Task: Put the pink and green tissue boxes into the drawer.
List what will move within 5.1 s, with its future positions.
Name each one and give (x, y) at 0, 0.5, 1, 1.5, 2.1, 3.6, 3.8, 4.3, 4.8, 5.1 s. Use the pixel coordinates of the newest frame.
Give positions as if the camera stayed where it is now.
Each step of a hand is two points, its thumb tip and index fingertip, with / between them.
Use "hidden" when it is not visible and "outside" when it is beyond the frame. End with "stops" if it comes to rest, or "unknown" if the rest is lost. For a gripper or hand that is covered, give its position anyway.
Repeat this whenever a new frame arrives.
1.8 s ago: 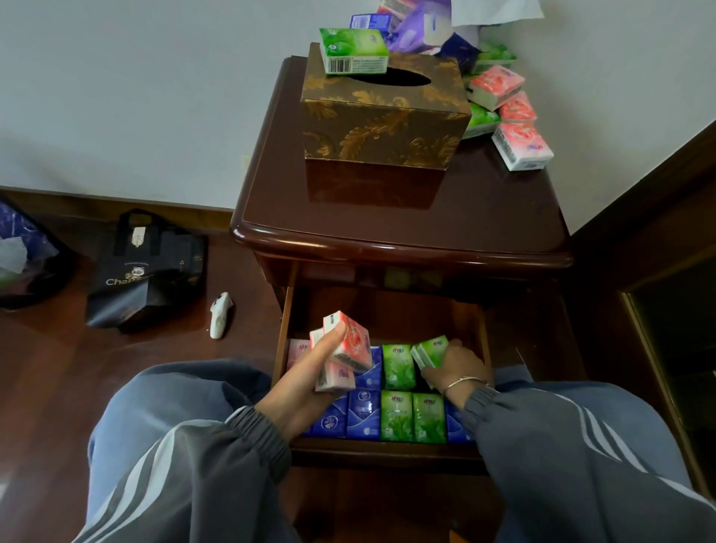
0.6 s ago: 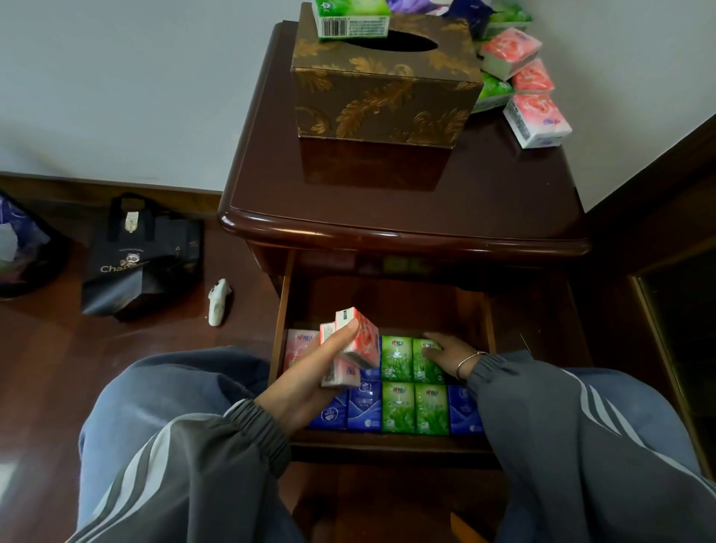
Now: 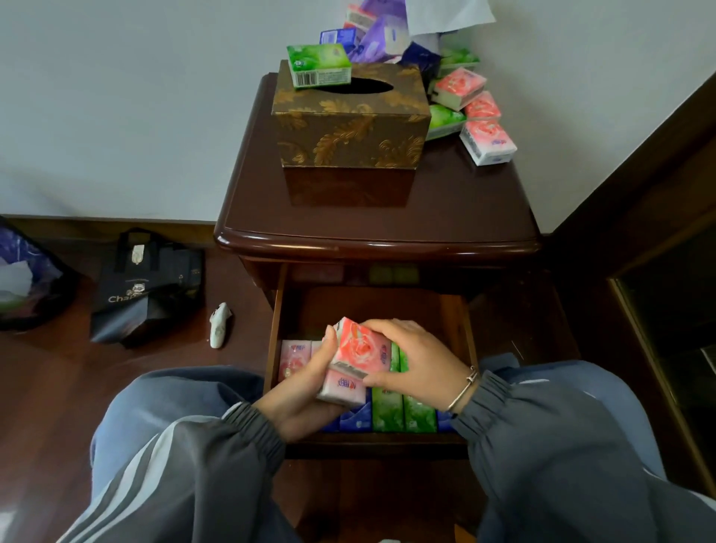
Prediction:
pair of pink pocket tissue packs: (356, 358) (365, 359) (363, 362) (376, 355) (450, 356) (442, 360) (441, 361) (440, 366) stops
left hand: (338, 325)/(380, 350) (341, 329)/(378, 340) (354, 342)/(372, 351) (363, 336)/(375, 337) (370, 278)/(362, 233) (427, 379)/(421, 337) stops
right hand: (359, 376)/(358, 319) (355, 384)/(377, 342) (378, 369)/(378, 354) (380, 365)/(373, 368) (453, 360)/(463, 373) (451, 356)/(453, 361) (449, 357)/(451, 355) (448, 355)/(444, 347) (449, 370)/(443, 359) (445, 361)/(433, 339)

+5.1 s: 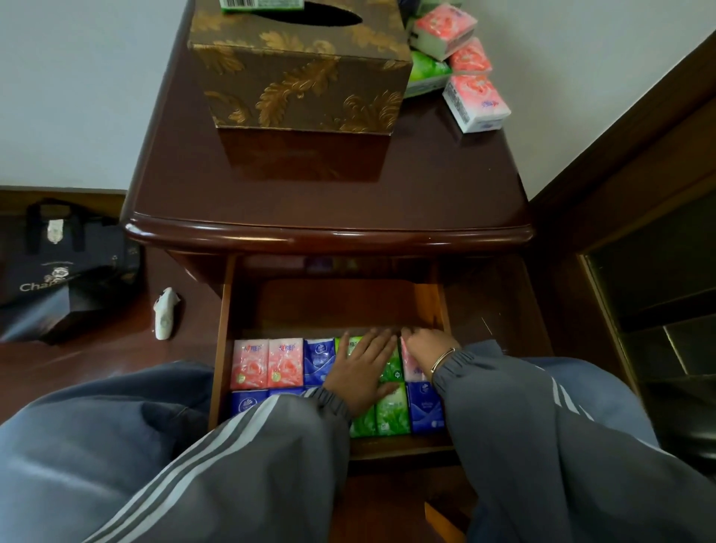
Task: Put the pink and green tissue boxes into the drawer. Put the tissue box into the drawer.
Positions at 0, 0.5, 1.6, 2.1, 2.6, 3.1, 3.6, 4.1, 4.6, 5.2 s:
green pocket tissue pack: (262, 4) (262, 4) outside (130, 77) (222, 131) (218, 139) stops
brown tissue box with gold leaf pattern: (300, 62) (300, 62) (300, 62) (311, 64) (381, 109) (373, 317) (335, 372) (335, 376) (329, 326) (318, 313)
left hand: (400, 378)/(393, 332) (322, 314)/(336, 300) outside (148, 80)/(105, 84) (230, 142)/(179, 92) (274, 303)/(293, 300) (211, 372)/(244, 363) (219, 343)/(236, 354) (230, 369)/(236, 373) (234, 367)/(228, 368)
right hand: (419, 354)/(406, 329) (394, 332)/(381, 312) (391, 130)/(408, 93) (289, 78)/(284, 18) (375, 159)/(367, 74) (413, 416)/(370, 352) (498, 391)/(450, 299) (409, 390)/(398, 380) (381, 325)/(388, 333) (368, 295)/(372, 311)

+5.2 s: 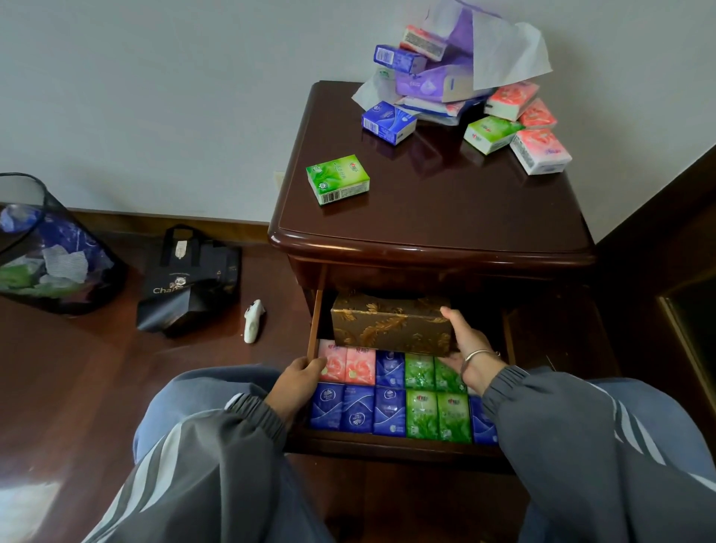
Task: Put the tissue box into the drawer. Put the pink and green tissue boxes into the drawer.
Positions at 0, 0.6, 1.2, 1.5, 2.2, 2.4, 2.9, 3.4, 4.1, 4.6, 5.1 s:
brown tissue box with gold leaf pattern: (392, 322) (398, 324) (375, 313) (375, 312) (374, 317) (374, 316) (375, 316) (375, 316) hidden hidden hidden
wooden drawer with light brown interior: hidden hidden hidden hidden hidden hidden hidden (417, 275) (418, 317) (419, 348) (429, 354)
left hand: (325, 357)/(316, 360) (327, 355)/(318, 359) (327, 355)/(316, 359) (329, 356)/(318, 359) (330, 371)/(320, 362) (330, 376)/(320, 363) (329, 360)/(312, 343) (314, 289)/(301, 252) (284, 355)/(299, 314) (409, 430)/(385, 422) (384, 402)/(378, 390)
right hand: (438, 309)/(440, 323) (446, 314)/(445, 331) (423, 326)/(428, 323) (414, 339)/(415, 318) (384, 336)/(368, 308) (395, 341)/(367, 308) (415, 336)/(408, 316) (529, 307)/(557, 278) (583, 400)/(562, 347) (490, 435)/(493, 441) (498, 416)/(486, 412)

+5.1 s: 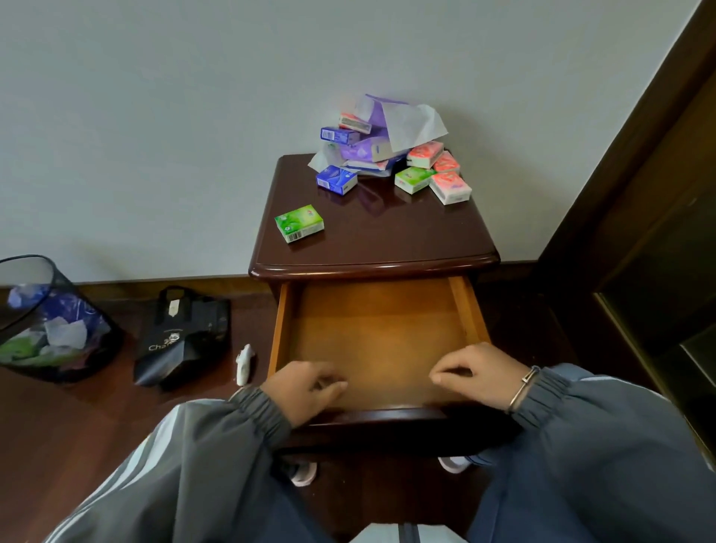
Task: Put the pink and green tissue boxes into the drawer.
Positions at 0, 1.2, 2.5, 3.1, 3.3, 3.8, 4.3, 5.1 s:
green pocket tissue pack: (300, 223) (314, 221) (371, 202) (368, 208) (367, 209) (368, 208) (366, 209) (340, 222)
pink pocket tissue pack: (450, 188) (420, 207) (430, 228) (444, 151) (442, 165) (434, 171) (444, 204) (428, 196)
green pocket tissue pack: (414, 179) (414, 179) (385, 219) (383, 228) (383, 229) (386, 228) (380, 233) (359, 243)
pink pocket tissue pack: (445, 163) (445, 163) (445, 163) (441, 171) (435, 180) (427, 188) (426, 217) (428, 222)
left hand: (346, 380)/(343, 377) (326, 219)/(304, 206) (382, 194)/(361, 191) (380, 200)/(358, 199) (380, 200)/(360, 201) (381, 200)/(363, 200) (379, 209)/(355, 212) (351, 220)/(341, 219)
right hand: (430, 376)/(425, 378) (409, 189)/(418, 179) (420, 240)/(433, 220) (431, 155)/(449, 153) (428, 177)/(447, 166) (421, 184)/(438, 172) (428, 221)/(441, 198) (414, 209)/(426, 169)

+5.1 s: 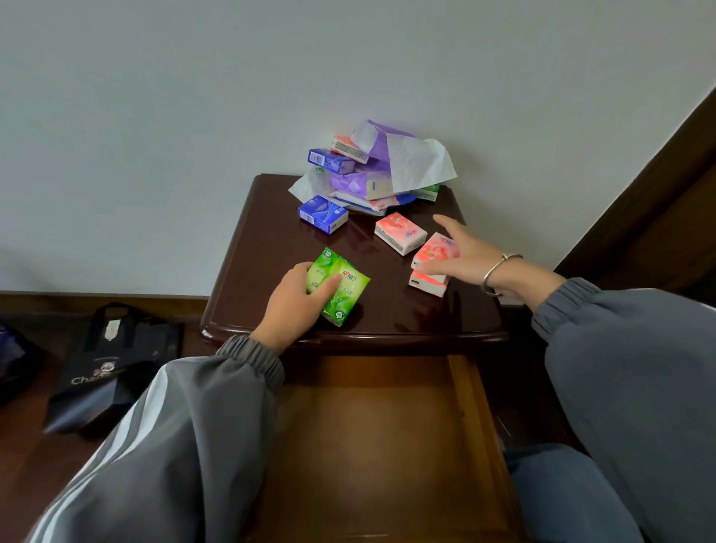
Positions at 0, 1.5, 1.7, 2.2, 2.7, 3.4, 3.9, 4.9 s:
green pocket tissue pack: (324, 274) (207, 390) (209, 386) (260, 374) (319, 426) (322, 428) (317, 468) (288, 479)
pink pocket tissue pack: (435, 254) (276, 481) (249, 492) (256, 495) stops
green pocket tissue pack: (343, 293) (219, 402) (227, 406) (289, 401) (372, 468) (325, 426) (317, 465) (288, 476)
pink pocket tissue pack: (428, 279) (271, 491) (254, 498) hidden hidden hidden hidden hidden
left hand: (339, 274)/(326, 269) (184, 406)/(204, 403) (196, 409)/(202, 401) (256, 406)/(261, 405) (292, 433)/(318, 433) (279, 436)/(256, 414) (226, 444)/(218, 424) (286, 303)/(278, 276)
right hand: (416, 267)/(432, 217) (292, 481)/(291, 461) (272, 480)/(272, 466) (277, 443)/(276, 424) (352, 482)/(334, 457) (316, 439)/(323, 413) (307, 464)/(330, 441) (439, 297)/(454, 272)

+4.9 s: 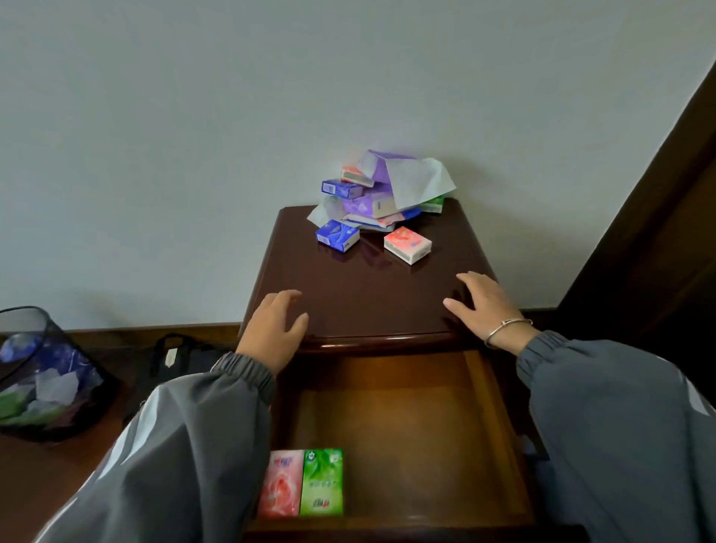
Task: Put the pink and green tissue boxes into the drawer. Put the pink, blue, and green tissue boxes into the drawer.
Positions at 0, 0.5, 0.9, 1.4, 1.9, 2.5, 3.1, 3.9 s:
pink pocket tissue pack: (407, 244) (407, 244) (407, 244) (407, 244) (407, 244) (407, 244) (404, 247) (364, 218)
purple soft tissue pack with white sheet sticking out: (395, 175) (395, 175) (397, 178) (337, 142) (287, 290) (301, 316) stops
blue and pink pocket tissue packs: (349, 183) (349, 183) (349, 183) (349, 183) (349, 183) (349, 183) (348, 172) (285, 251)
left hand: (305, 312)/(298, 290) (335, 234)/(325, 212) (372, 184)/(385, 155) (308, 163)/(304, 167) (312, 312)/(280, 302) (331, 195)/(348, 152) (334, 183)/(342, 158) (298, 257)/(274, 247)
right hand: (445, 298)/(460, 275) (430, 289)/(442, 264) (430, 290)/(443, 264) (430, 290)/(441, 264) (429, 290)/(442, 266) (396, 269)/(405, 235) (407, 266)/(408, 246) (361, 235)/(368, 213)

